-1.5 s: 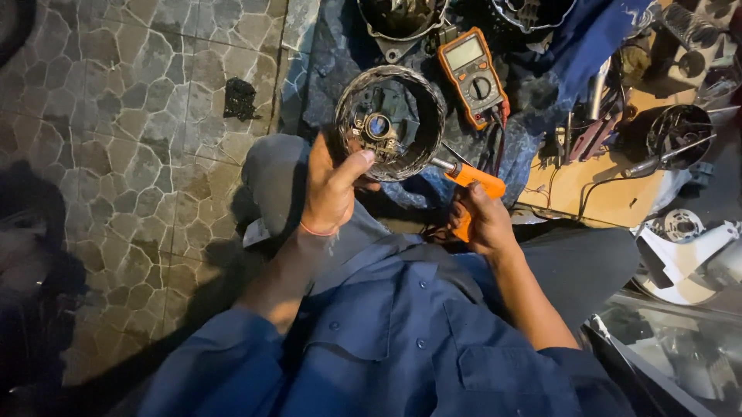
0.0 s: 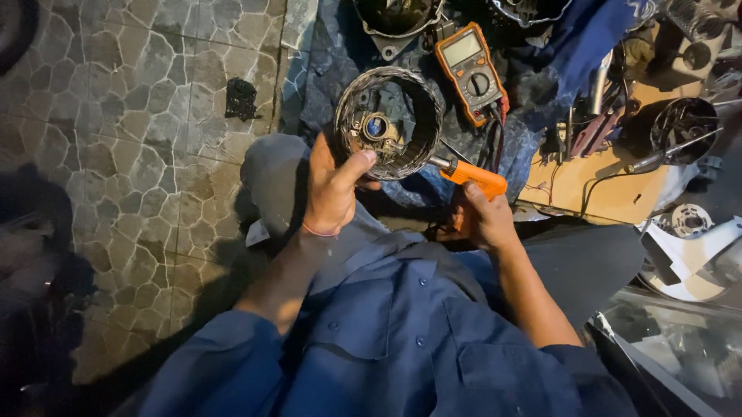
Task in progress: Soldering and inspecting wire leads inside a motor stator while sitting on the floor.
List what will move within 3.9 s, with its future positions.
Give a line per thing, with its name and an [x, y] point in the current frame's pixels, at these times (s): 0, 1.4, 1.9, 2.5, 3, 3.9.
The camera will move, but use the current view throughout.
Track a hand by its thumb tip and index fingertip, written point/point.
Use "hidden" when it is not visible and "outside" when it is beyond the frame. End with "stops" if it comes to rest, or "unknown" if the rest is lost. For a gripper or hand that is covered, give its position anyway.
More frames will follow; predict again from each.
left hand: [373, 150]/[356, 134] [373, 164]/[357, 148] [373, 160]/[354, 149] [369, 157]/[352, 148] stops

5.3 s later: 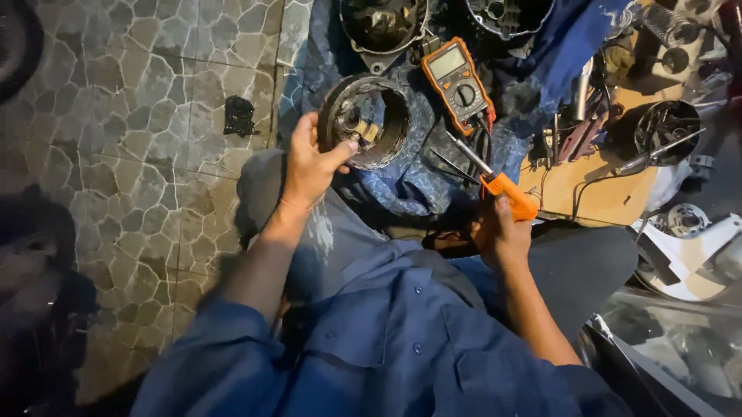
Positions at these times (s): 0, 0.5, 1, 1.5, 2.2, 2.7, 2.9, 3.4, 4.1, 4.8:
round motor stator assembly: [365, 122] [366, 118] [376, 126] [377, 127] [376, 129] [380, 132] [379, 132] [375, 123] [387, 136] [363, 127]
orange soldering gun: [504, 192] [506, 188] [497, 180] [644, 147] [713, 73] [698, 54] [701, 57] [682, 80] stops
left hand: [355, 143]/[335, 122] [344, 141]/[341, 129] [358, 150]/[349, 135] [350, 149]/[347, 134] [351, 152]/[351, 137] [354, 155]/[353, 138] [353, 154]/[353, 139] [346, 147]/[349, 127] [378, 146]/[351, 109] [349, 133]/[337, 114]
right hand: [496, 196]/[502, 196] [501, 193]/[516, 185] [484, 189]/[489, 178] [622, 153]/[653, 141] [707, 74]/[717, 53] [687, 60]/[687, 39] [684, 67]/[695, 58] [617, 137]/[632, 131] [415, 153]/[419, 125] [465, 182]/[461, 172]

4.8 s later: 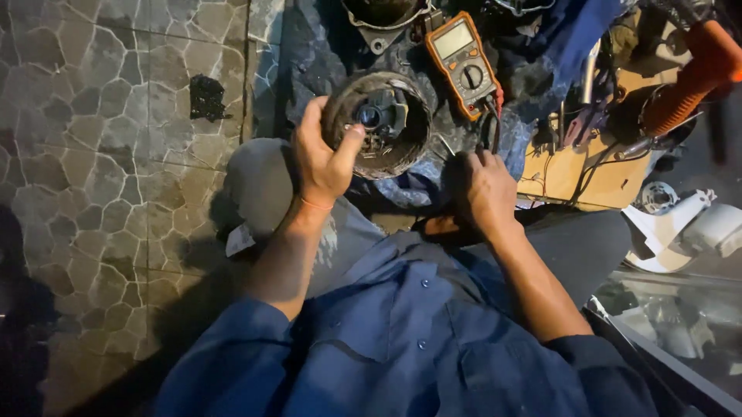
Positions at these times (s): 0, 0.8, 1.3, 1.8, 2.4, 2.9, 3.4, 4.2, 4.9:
round motor stator assembly: [378, 124] [379, 117] [386, 128] [388, 129] [389, 124] [379, 106] [398, 122] [416, 162] [423, 160]
metal tweezers: [446, 146] [428, 160] [434, 162] [435, 158] [436, 154] [454, 149] [476, 144] stops
left hand: [363, 131]/[348, 109] [371, 122]/[355, 112] [382, 128]/[363, 114] [387, 129]/[367, 113] [373, 124]/[365, 120] [337, 121]/[350, 118] [381, 154]/[395, 141] [429, 224]/[375, 122] [439, 220]/[450, 158]
right hand: [473, 172]/[468, 161] [436, 171]/[432, 168] [434, 162]/[430, 165] [434, 166]/[430, 167] [442, 163]/[435, 161] [453, 161]/[461, 141] [400, 195]/[445, 139] [448, 169]/[443, 157] [461, 158]/[439, 158]

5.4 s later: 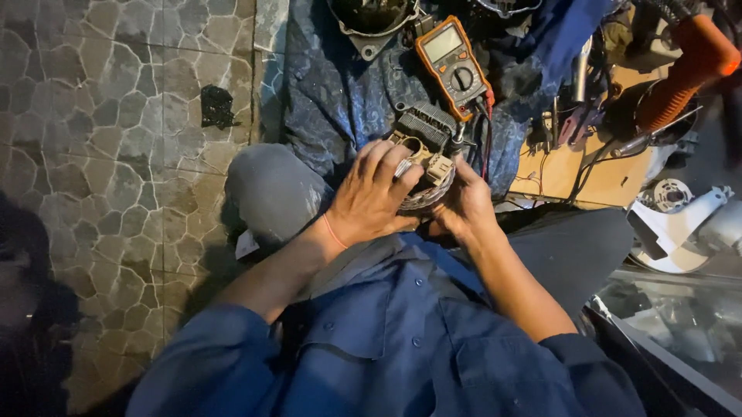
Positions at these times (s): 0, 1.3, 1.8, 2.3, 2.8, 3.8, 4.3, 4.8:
round motor stator assembly: [417, 162] [398, 164] [402, 157] [401, 167] [402, 164] [405, 163] [403, 161] [402, 157]
left hand: [423, 215]/[424, 160] [348, 138]/[379, 142] [341, 142]/[354, 134] [372, 163]/[372, 158] [367, 150]/[372, 145] [401, 161]/[393, 151] [392, 161]/[390, 148] [386, 159]/[385, 152]
right hand: [459, 154]/[434, 154] [429, 168]/[437, 169] [431, 171]/[433, 175] [437, 175]/[438, 175] [434, 172]/[439, 168] [435, 177]/[437, 168] [432, 173]/[435, 161] [431, 165]/[440, 150]

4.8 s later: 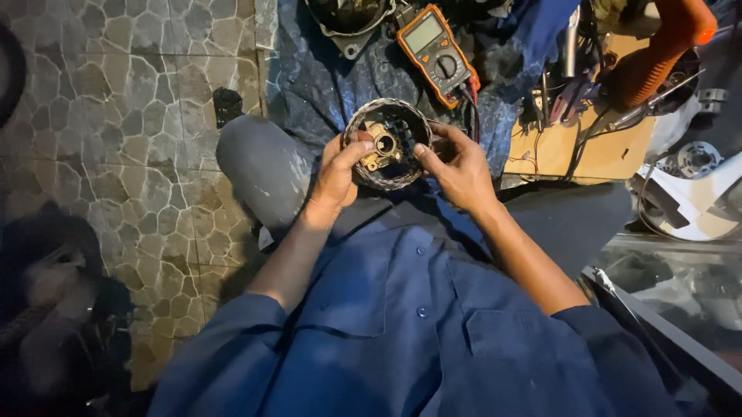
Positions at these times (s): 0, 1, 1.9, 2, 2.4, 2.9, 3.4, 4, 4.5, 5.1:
round motor stator assembly: [387, 144] [395, 138] [401, 131] [400, 131] [399, 132] [380, 141] [370, 171] [358, 163] [360, 140] [368, 129]
orange soldering gun: [677, 25] [670, 28] [495, 143] [468, 140] [450, 128] [555, 122] [507, 138] [482, 141] [480, 139] [495, 138]
left hand: [370, 146]/[371, 141] [375, 137]/[386, 128] [390, 117]/[388, 116] [392, 116]/[388, 115] [392, 117]/[390, 116] [356, 139]/[371, 128] [363, 145]/[366, 156] [365, 137]/[372, 145] [367, 111]/[372, 121] [385, 107]/[380, 110]
right hand: [416, 149]/[426, 133] [635, 61]/[661, 46] [496, 169]/[504, 148] [465, 166]/[484, 147] [451, 147]/[466, 133] [553, 151]/[564, 119] [522, 145]/[515, 151] [500, 145]/[491, 154] [498, 141]/[490, 155] [508, 143]/[497, 149]

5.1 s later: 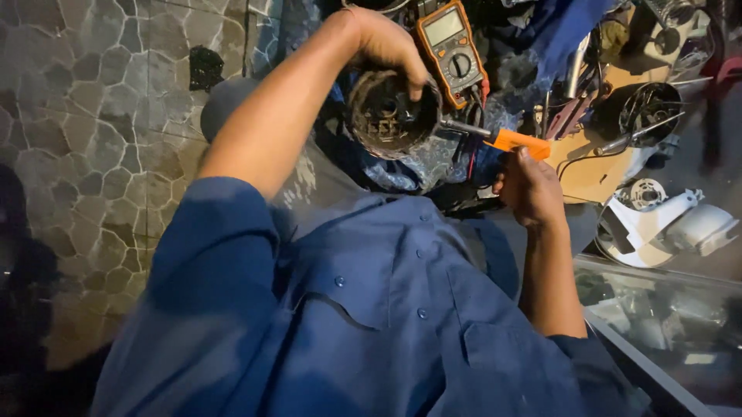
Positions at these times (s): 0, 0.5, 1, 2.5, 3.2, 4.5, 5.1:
round motor stator assembly: [393, 112] [372, 110] [364, 112] [370, 88] [368, 89] [367, 70] [371, 68]
orange soldering gun: [516, 145] [547, 151] [689, 127] [678, 47] [671, 13] [645, 36] [645, 36]
left hand: [418, 92]/[409, 94] [388, 94]/[390, 73] [369, 91]/[366, 56] [385, 57]/[368, 41] [382, 60]/[369, 40] [359, 37]/[348, 26] [349, 63]/[356, 16]
right hand: [525, 152]/[511, 157] [550, 158]/[534, 159] [668, 145]/[671, 142] [695, 64]/[694, 18] [671, 32]/[673, 1] [436, 141]/[442, 135] [437, 138]/[440, 133]

